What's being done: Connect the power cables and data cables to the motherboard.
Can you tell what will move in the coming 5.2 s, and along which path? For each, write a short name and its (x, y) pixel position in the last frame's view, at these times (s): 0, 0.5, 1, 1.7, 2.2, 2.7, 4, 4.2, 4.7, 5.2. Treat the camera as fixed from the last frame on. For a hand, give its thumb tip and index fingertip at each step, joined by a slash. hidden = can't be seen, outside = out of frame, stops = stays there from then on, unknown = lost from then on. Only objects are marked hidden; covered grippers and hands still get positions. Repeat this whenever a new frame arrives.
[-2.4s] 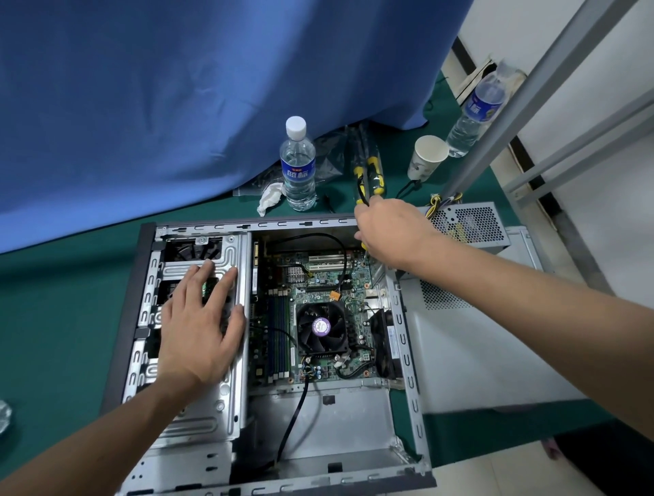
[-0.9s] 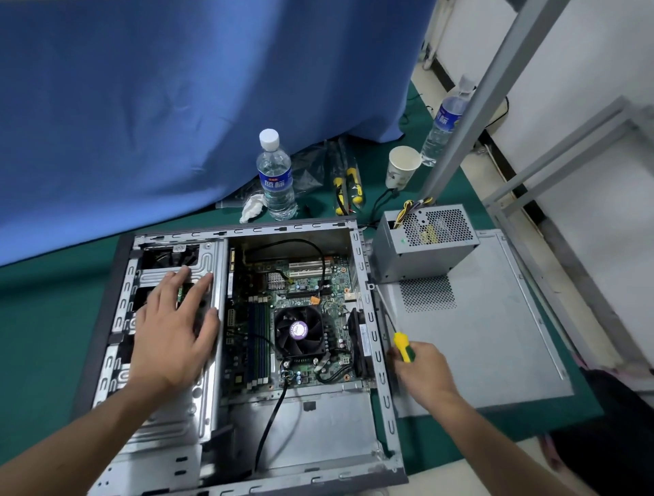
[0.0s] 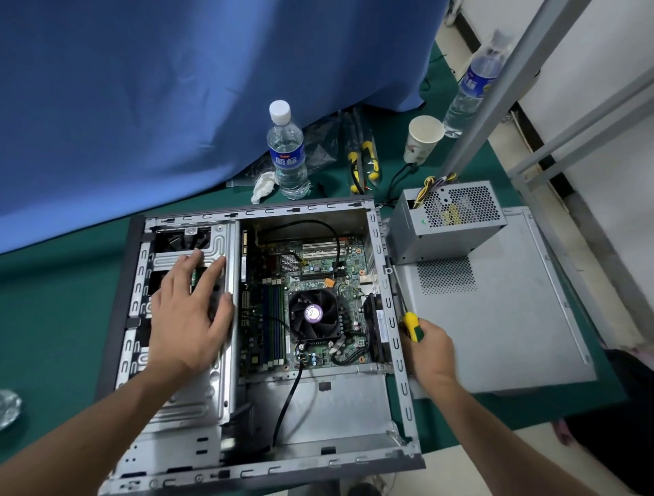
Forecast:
yellow and green screwdriver: (410, 318) (428, 287) (351, 292) (418, 340) (420, 344) (437, 334) (386, 257) (370, 237) (360, 217) (359, 222)
small metal screw: hidden hidden hidden (330, 315) (315, 278) (337, 277) hidden hidden hidden hidden
left hand: (224, 293)/(219, 260) (226, 292)/(222, 260) (326, 323)/(334, 305) (332, 328)/(341, 310) (322, 291)/(326, 268) (334, 285)/(337, 265) (314, 277)/(320, 273) (324, 285)/(324, 281) (353, 270)/(351, 271) (351, 268)/(349, 270)
right hand: (398, 330)/(400, 337) (405, 306)/(405, 309) (318, 317)/(326, 324) (381, 354)/(414, 393) (396, 354)/(448, 384) (415, 342)/(465, 372) (400, 255)/(404, 223) (384, 213)/(381, 193) (356, 193)/(343, 178) (364, 209)/(345, 201)

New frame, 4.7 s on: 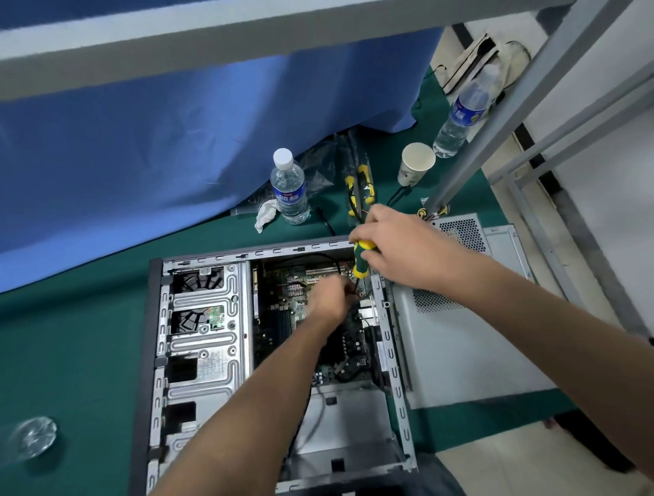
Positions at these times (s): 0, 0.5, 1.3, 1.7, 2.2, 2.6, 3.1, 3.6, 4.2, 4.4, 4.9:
yellow and green screwdriver: (361, 268) (359, 266) (358, 268) (355, 270) (358, 266) (358, 266) (357, 272) (356, 283) (351, 287) stops
left hand: (354, 296)/(352, 297) (352, 291)/(349, 293) (355, 296)/(351, 297) (353, 294)/(352, 295) (354, 293)/(353, 287) (352, 294)/(352, 289) (352, 297)/(351, 289) (265, 325)/(260, 296) (243, 331)/(231, 297) stops
right hand: (357, 248)/(345, 232) (364, 254)/(346, 245) (377, 246)/(352, 251) (369, 253)/(349, 256) (370, 250)/(348, 248) (367, 251)/(348, 248) (367, 260)/(354, 260) (349, 259)/(363, 260) (354, 273)/(342, 264) (337, 263)/(356, 257) (357, 267)/(339, 253)

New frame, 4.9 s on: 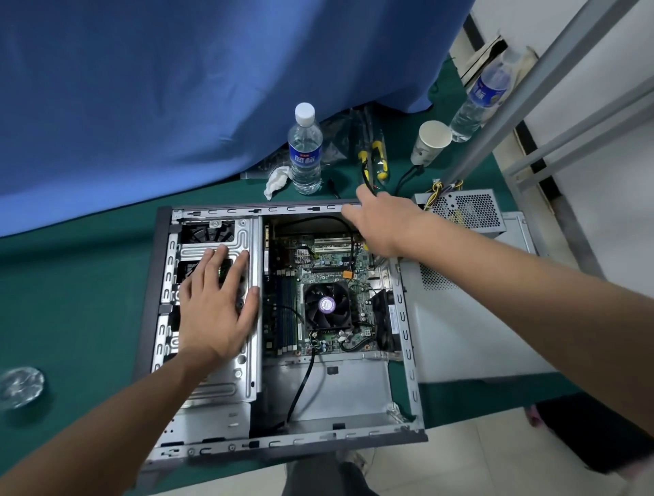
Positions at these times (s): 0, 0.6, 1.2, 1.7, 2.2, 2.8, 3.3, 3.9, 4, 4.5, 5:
right hand: (374, 227)/(355, 213) (356, 224)/(367, 219) (374, 235)/(358, 220) (380, 232)/(363, 225) (355, 234)/(372, 225) (367, 240)/(361, 225) (371, 242)/(362, 234) (375, 233)/(369, 221) (365, 236)/(370, 225) (359, 233)/(378, 232) (356, 241)/(381, 234)

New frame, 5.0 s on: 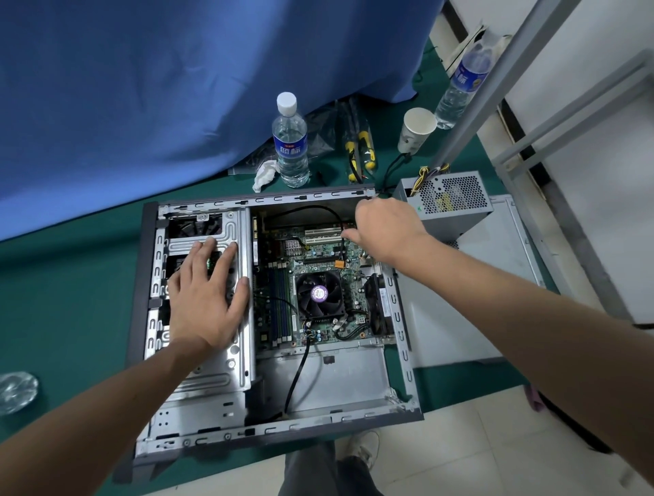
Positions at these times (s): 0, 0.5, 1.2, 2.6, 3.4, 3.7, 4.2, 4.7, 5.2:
yellow and green screwdriver: hidden hidden (378, 249) (421, 316) (388, 317) (383, 342) (406, 373) (414, 382) (416, 385)
small metal screw: hidden hidden hidden hidden hidden hidden (339, 357) (323, 355) (325, 368)
left hand: (241, 276)/(230, 245) (241, 277)/(230, 246) (241, 274)/(229, 244) (269, 293)/(235, 260) (336, 354)/(346, 334) (355, 377)/(370, 372) (335, 363)/(340, 359) (319, 361)/(322, 354) (323, 361)/(331, 353)
right hand: (343, 228)/(368, 220) (346, 225)/(351, 219) (412, 249)/(404, 265) (407, 324)/(408, 332) (350, 335)/(352, 343) (353, 358)/(346, 368) (384, 379)/(416, 412) (408, 388)/(425, 388) (425, 390)/(431, 378)

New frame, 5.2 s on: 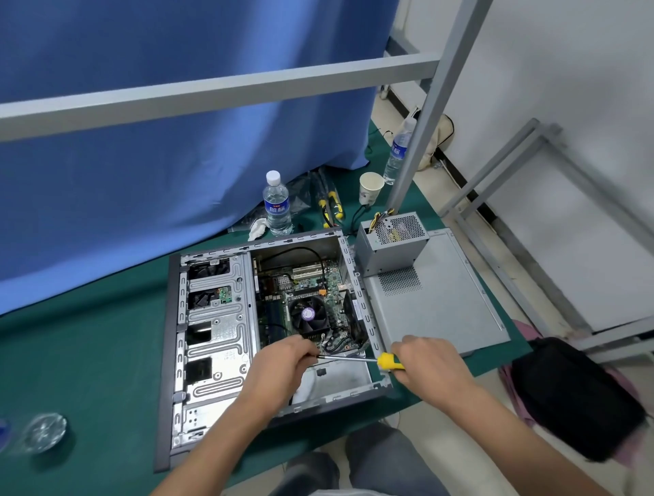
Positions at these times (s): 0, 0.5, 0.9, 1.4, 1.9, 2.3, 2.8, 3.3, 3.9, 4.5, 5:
yellow and green screwdriver: (385, 361) (373, 345) (372, 334) (366, 345) (361, 348) (362, 346) (360, 345) (360, 335) (352, 332) (343, 329) hidden
left hand: (315, 349)/(321, 344) (316, 359)/(320, 360) (334, 360)/(339, 360) (341, 361)/(344, 353) (345, 366)/(340, 350) (346, 368)/(340, 348) (347, 365)/(350, 350) (337, 354)/(343, 355) (261, 346)/(246, 320) stops
right hand: (391, 362)/(395, 355) (391, 341)/(394, 321) (386, 320)/(379, 307) (369, 358)/(364, 341) (364, 372)/(359, 351) (365, 373)/(359, 354) (362, 368)/(357, 352) (374, 355)/(349, 338) (368, 341)/(347, 335) (340, 314)/(345, 309) (344, 309)/(345, 308)

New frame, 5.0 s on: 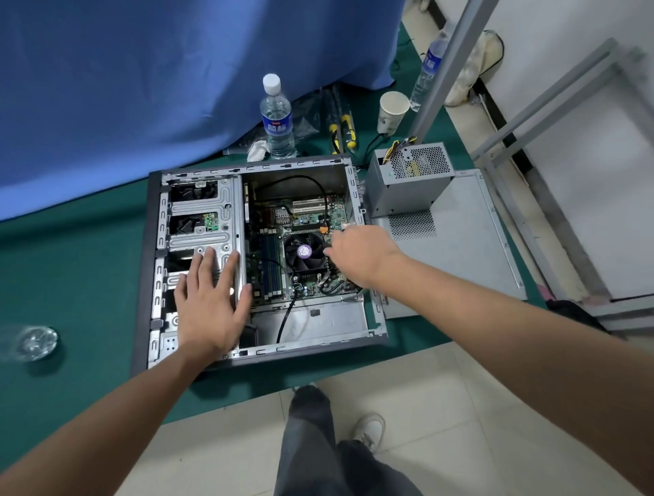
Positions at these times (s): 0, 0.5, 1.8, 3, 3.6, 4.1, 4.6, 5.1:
right hand: (341, 247)/(343, 247) (342, 262)/(329, 246) (349, 262)/(333, 255) (353, 266)/(333, 263) (351, 261)/(342, 265) (341, 261)/(339, 263) (328, 265)/(336, 257) (326, 264)/(347, 258)

